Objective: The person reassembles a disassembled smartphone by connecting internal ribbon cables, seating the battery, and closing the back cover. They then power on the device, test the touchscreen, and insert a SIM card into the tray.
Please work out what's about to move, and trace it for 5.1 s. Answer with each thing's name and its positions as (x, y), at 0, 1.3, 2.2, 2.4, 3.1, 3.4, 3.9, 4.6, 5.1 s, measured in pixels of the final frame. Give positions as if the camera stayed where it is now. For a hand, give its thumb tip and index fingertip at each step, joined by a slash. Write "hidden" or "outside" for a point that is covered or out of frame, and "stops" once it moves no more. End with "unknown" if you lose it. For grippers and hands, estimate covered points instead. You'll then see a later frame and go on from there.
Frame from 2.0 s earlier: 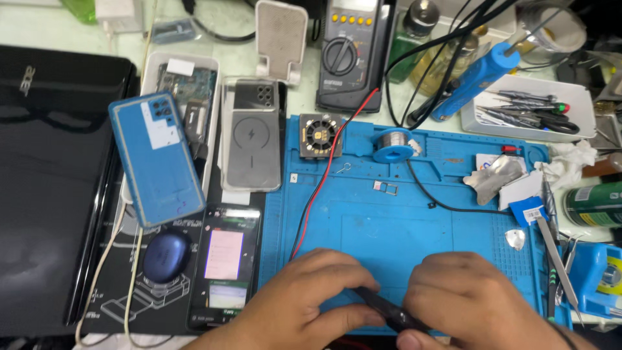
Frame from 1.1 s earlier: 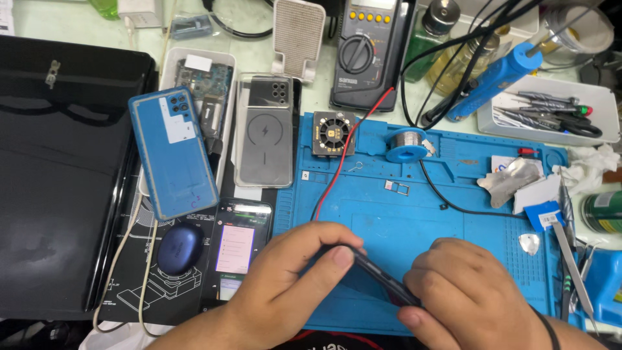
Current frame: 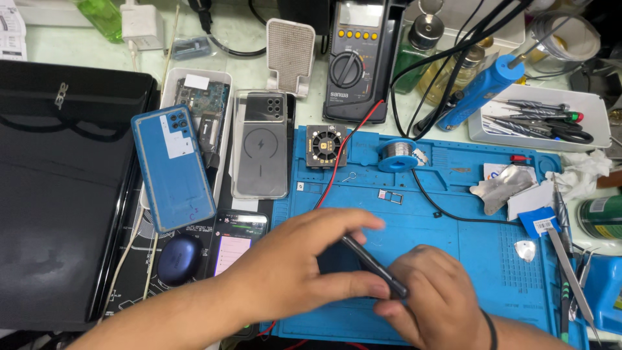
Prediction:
black smartphone: (367, 264) (339, 298) (325, 290) (322, 286) (314, 272) (306, 270) (295, 254) (345, 254) (357, 268)
left hand: (373, 293)/(374, 231) (354, 276)/(335, 231) (328, 247)/(311, 223) (343, 258)/(310, 221) (335, 244)/(304, 212) (308, 226)/(283, 200) (263, 229)/(248, 200) (328, 267)/(343, 243) (343, 288)/(351, 254)
right hand: (373, 305)/(395, 283) (370, 279)/(387, 297) (345, 319)/(380, 320) (345, 310)/(379, 321) (341, 324)/(373, 332) (332, 349)/(380, 342) (337, 322)/(355, 299) (417, 268)/(379, 237) (402, 269)/(378, 257)

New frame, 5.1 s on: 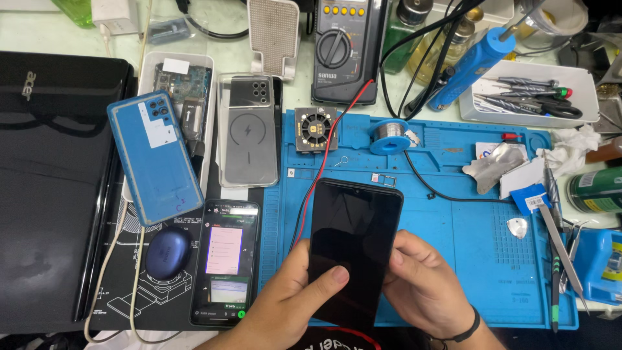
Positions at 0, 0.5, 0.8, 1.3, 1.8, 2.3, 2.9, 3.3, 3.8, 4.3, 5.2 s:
black smartphone: (352, 253) (333, 238) (333, 241) (327, 243) (333, 241) (334, 239) (333, 234) (332, 234) (329, 251) (335, 252) (343, 254)
left hand: (338, 274)/(345, 239) (326, 258)/(330, 232) (324, 257)/(331, 238) (322, 257)/(325, 237) (329, 259)/(325, 227) (310, 249)/(324, 228) (292, 235)/(323, 218) (293, 238)/(321, 221) (331, 269)/(321, 230) (338, 273)/(326, 232) (346, 275)/(336, 235)
right hand: (397, 252)/(373, 241) (369, 264)/(377, 233) (366, 263)/(373, 232) (360, 262)/(365, 234) (365, 261)/(370, 233) (364, 261)/(371, 231) (369, 266)/(372, 229) (367, 273)/(368, 229) (357, 280)/(371, 236) (361, 281)/(376, 238) (366, 278)/(389, 230)

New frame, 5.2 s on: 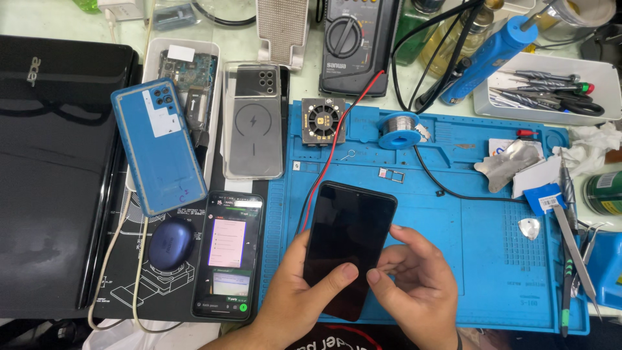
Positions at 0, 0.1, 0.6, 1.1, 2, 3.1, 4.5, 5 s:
black smartphone: (347, 250) (347, 250) (351, 260) (338, 274) (339, 284) (343, 273) (340, 258) (339, 259)
left hand: (350, 271)/(341, 230) (350, 270)/(340, 229) (346, 272)/(356, 256) (339, 249)/(344, 245) (346, 263)/(343, 231) (368, 246)/(367, 229) (337, 225)/(337, 204) (333, 227)/(337, 206)
right hand: (370, 275)/(396, 227) (370, 276)/(396, 228) (368, 268)/(387, 234) (339, 279)/(367, 272) (361, 270)/(387, 291) (361, 261)/(390, 274) (371, 254)/(386, 220) (369, 252)/(378, 221)

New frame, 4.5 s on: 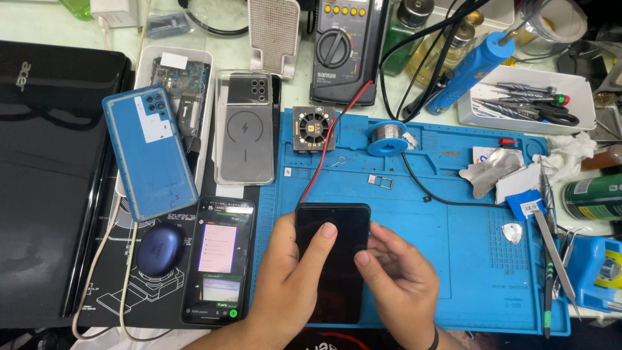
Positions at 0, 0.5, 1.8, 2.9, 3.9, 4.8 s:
black smartphone: (330, 263) (329, 264) (318, 251) (323, 253) (325, 255) (332, 257)
left hand: (327, 230)/(328, 210) (323, 232)/(328, 212) (302, 220)/(305, 201) (287, 236)/(321, 226) (290, 236)/(318, 226) (295, 238)/(322, 230)
right hand: (361, 259)/(375, 226) (359, 258)/(368, 227) (348, 270)/(356, 240) (351, 277)/(358, 243) (352, 276)/(365, 239) (356, 275)/(369, 235)

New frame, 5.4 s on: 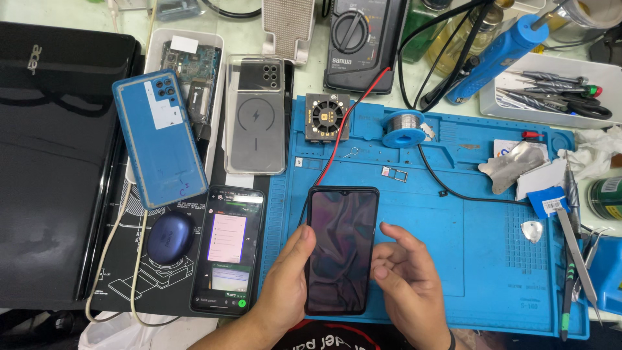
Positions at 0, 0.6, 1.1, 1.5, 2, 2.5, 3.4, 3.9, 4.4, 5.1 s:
left hand: (303, 233)/(329, 224) (305, 227)/(331, 219) (304, 226)/(334, 216) (304, 226)/(335, 218) (309, 228)/(343, 223) (313, 229)/(348, 226) (314, 231)/(349, 223) (315, 231)/(351, 228) stops
right hand: (376, 271)/(387, 228) (388, 261)/(372, 238) (366, 297)/(371, 235) (364, 289)/(371, 233) (375, 282)/(383, 230) (386, 277)/(391, 235) (385, 269)/(391, 237) (383, 269)/(391, 238) (384, 273)/(395, 228) (383, 272)/(394, 225)

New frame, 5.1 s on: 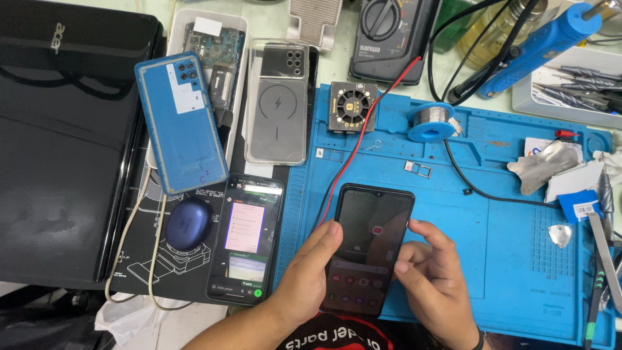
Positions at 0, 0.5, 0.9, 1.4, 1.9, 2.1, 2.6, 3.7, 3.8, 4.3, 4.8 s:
black smartphone: (366, 251) (364, 251) (363, 250) (360, 247) (351, 241) (359, 238) (395, 248) (393, 267) (404, 266) (421, 252) (420, 248)
left hand: (334, 223)/(371, 224) (333, 224)/(369, 221) (330, 223)/(365, 220) (324, 224)/(359, 219) (316, 223)/(352, 218) (335, 239)/(327, 191) (356, 252)/(358, 219) (366, 284)/(365, 253) (363, 276)/(360, 239) (200, 173)/(171, 151) (231, 127)/(173, 72)
right hand: (398, 269)/(412, 222) (397, 269)/(409, 222) (396, 269)/(407, 222) (394, 265)/(402, 229) (382, 273)/(388, 232) (361, 303)/(395, 227) (413, 285)/(416, 217) (424, 291)/(423, 260) (432, 287)/(425, 255) (436, 251)/(435, 228) (434, 245)/(435, 223)

